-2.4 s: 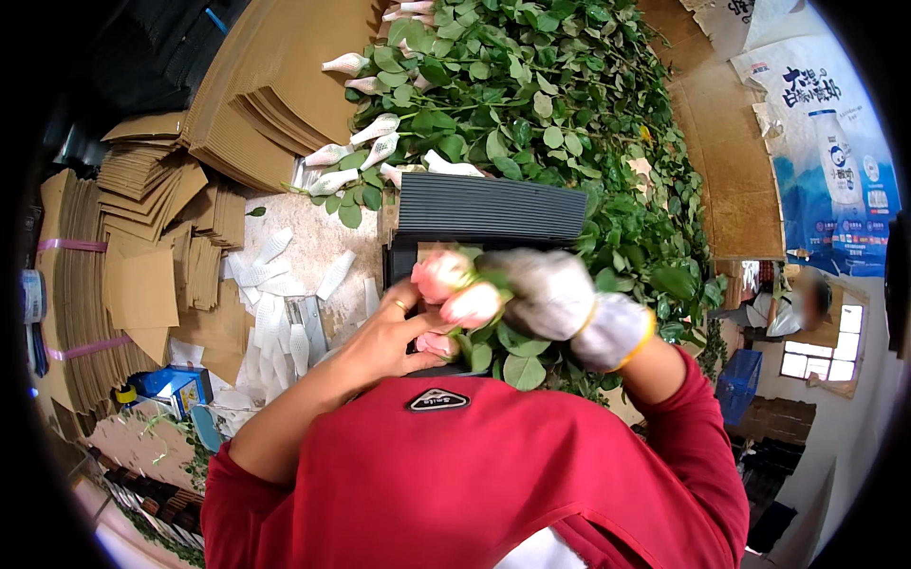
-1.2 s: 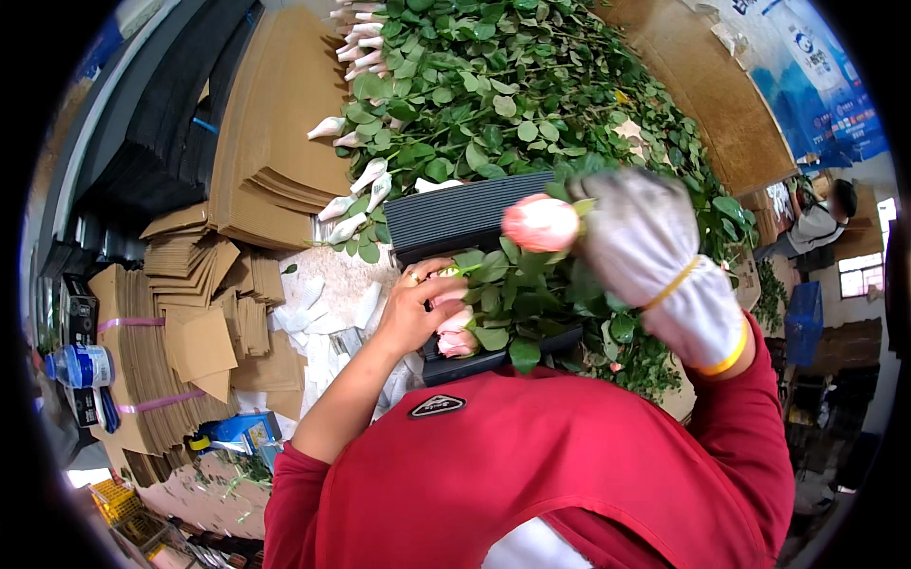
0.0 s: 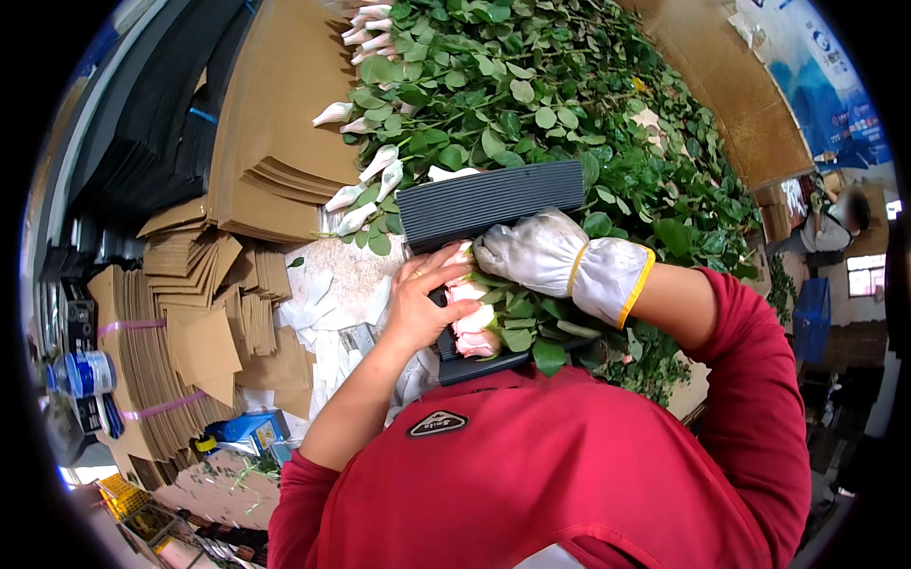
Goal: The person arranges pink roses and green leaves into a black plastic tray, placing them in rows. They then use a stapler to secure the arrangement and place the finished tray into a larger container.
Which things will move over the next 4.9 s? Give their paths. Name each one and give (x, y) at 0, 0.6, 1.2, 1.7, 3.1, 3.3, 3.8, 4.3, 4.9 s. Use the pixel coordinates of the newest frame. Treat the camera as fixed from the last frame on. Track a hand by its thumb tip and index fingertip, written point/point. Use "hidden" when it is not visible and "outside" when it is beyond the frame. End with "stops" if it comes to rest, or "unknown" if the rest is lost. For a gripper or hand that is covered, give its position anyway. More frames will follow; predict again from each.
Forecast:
small brown cardboard piece: hidden hidden hidden hidden hidden (562, 353) (550, 346) (484, 299) (478, 294)
black corrugated wrapper with glossy film: (491, 235) (491, 235) (491, 235) (491, 235) (491, 235) (491, 235) (491, 235) (491, 235) (465, 227)
left hand: (473, 309)/(466, 269) (471, 308)/(466, 271) (477, 333)/(465, 289) (484, 337)/(468, 285) (490, 318)/(474, 273) (477, 324)/(462, 278) (466, 333)/(453, 284) (460, 336)/(450, 293) (473, 342)/(480, 284)
right hand: (504, 258)/(501, 251) (493, 293)/(493, 276) (509, 285)/(510, 270) (512, 323)/(504, 308) (272, 230)/(224, 246) (552, 262)/(524, 247) (575, 332)/(544, 277) (496, 292)/(508, 284) (504, 236)/(469, 184)

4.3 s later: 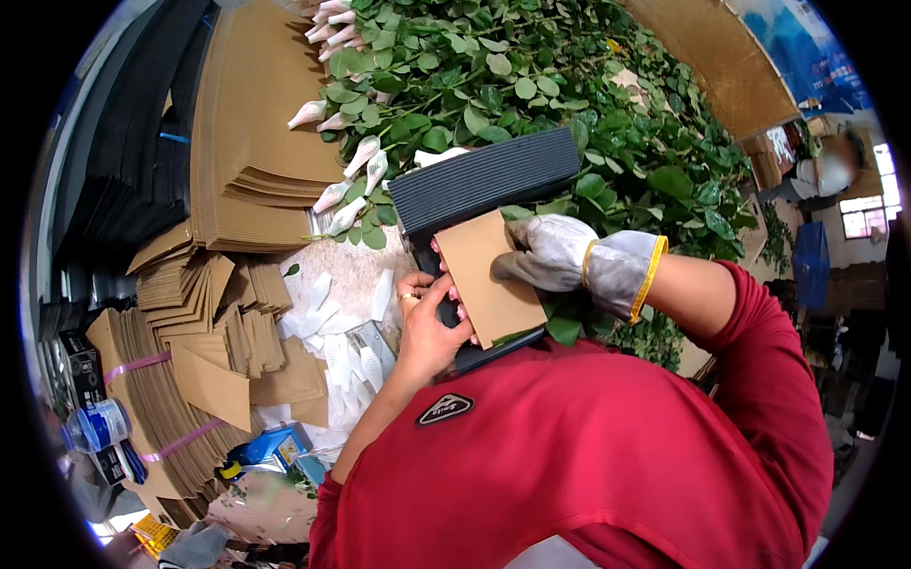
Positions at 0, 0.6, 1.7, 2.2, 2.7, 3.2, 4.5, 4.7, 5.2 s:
black corrugated wrapper with glossy film: (487, 206) (475, 208) (501, 260) (523, 252) (503, 274) (500, 275) (494, 274) (493, 272) (476, 280)
gray stapler: (374, 350) hidden hidden hidden hidden (373, 347) (423, 345) (428, 335) (432, 374)
left hand: (470, 318)/(454, 276) (484, 323)/(484, 263) (407, 297)/(457, 257) (495, 284)/(496, 242) (387, 295)/(389, 279) (406, 368)/(384, 342) (414, 394)/(416, 317) (432, 374)/(418, 320) (418, 395)/(413, 352)
right hand: (502, 269)/(512, 259) (505, 210)/(461, 162) (470, 278)/(473, 245) (608, 234)/(607, 207) (474, 301)/(459, 242) (472, 278)/(475, 253) (474, 294)/(486, 262) (476, 280)/(484, 259) (484, 261)/(484, 250)

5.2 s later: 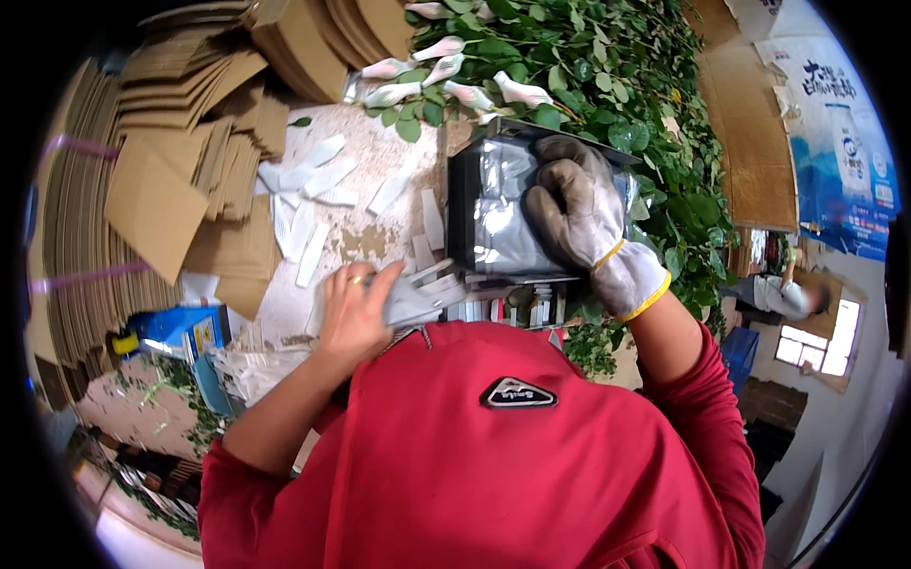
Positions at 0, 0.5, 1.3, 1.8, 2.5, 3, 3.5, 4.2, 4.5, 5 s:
gray stapler: (416, 296) (422, 279) (418, 172) (378, 158) (662, 246) (636, 244) (710, 243) (420, 307) (344, 276) (346, 279)
bunch of white foam bud sleeves: (306, 199) (306, 199) (306, 199) (306, 199) (306, 199) (306, 199) (324, 203) (250, 375) hidden hidden
left hand: (378, 319)/(397, 265) (376, 277)/(409, 240) (372, 190)/(409, 155) (386, 207)/(382, 170) (562, 221)/(578, 177) (555, 212)/(580, 174) (391, 152)/(388, 122) (291, 390)/(276, 370) (294, 349)/(286, 339) (236, 334)/(227, 315)
right hand: (539, 192)/(551, 180) (540, 193)/(552, 181) (535, 207)/(546, 189) (530, 192)/(533, 171) (663, 273)/(658, 219) (650, 274)/(642, 255) (714, 271)/(710, 239) (429, 333)/(436, 318) (379, 288)/(388, 264) (245, 343)/(251, 330)

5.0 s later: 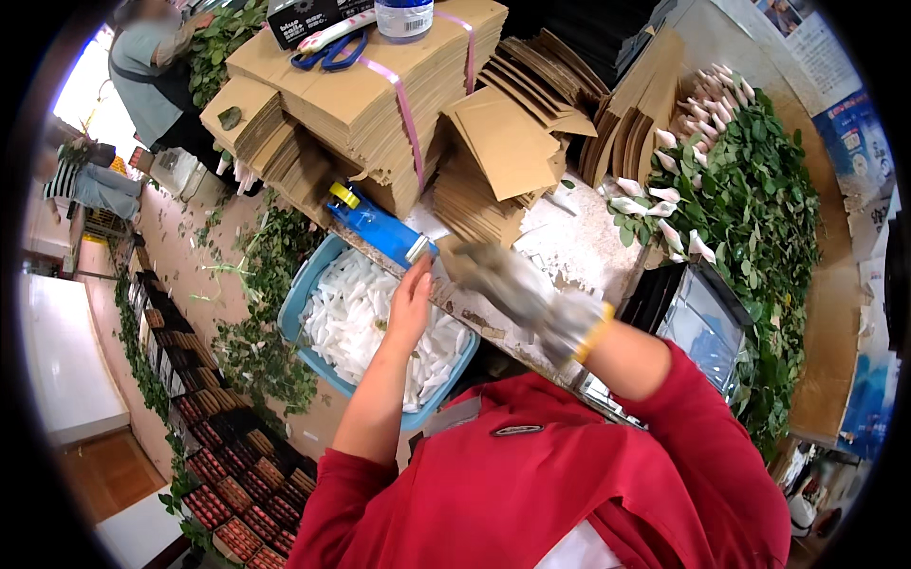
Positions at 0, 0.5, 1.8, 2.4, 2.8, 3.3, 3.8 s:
black corrugated wrapper with glossy film: (693, 324) (693, 324) (693, 324) (693, 324) (693, 324) (698, 327) (673, 326)
left hand: (427, 276)/(422, 260) (546, 288)/(554, 281) (543, 357)/(545, 356) (424, 272)/(423, 260) (494, 273)/(504, 272) (669, 294)/(690, 241) (607, 259)/(612, 242)
right hand: (462, 282)/(459, 280) (615, 380)/(611, 371) (638, 404)/(632, 402) (433, 258)/(431, 267) (539, 301)/(541, 304) (693, 362)/(696, 374) (640, 333)/(645, 302)

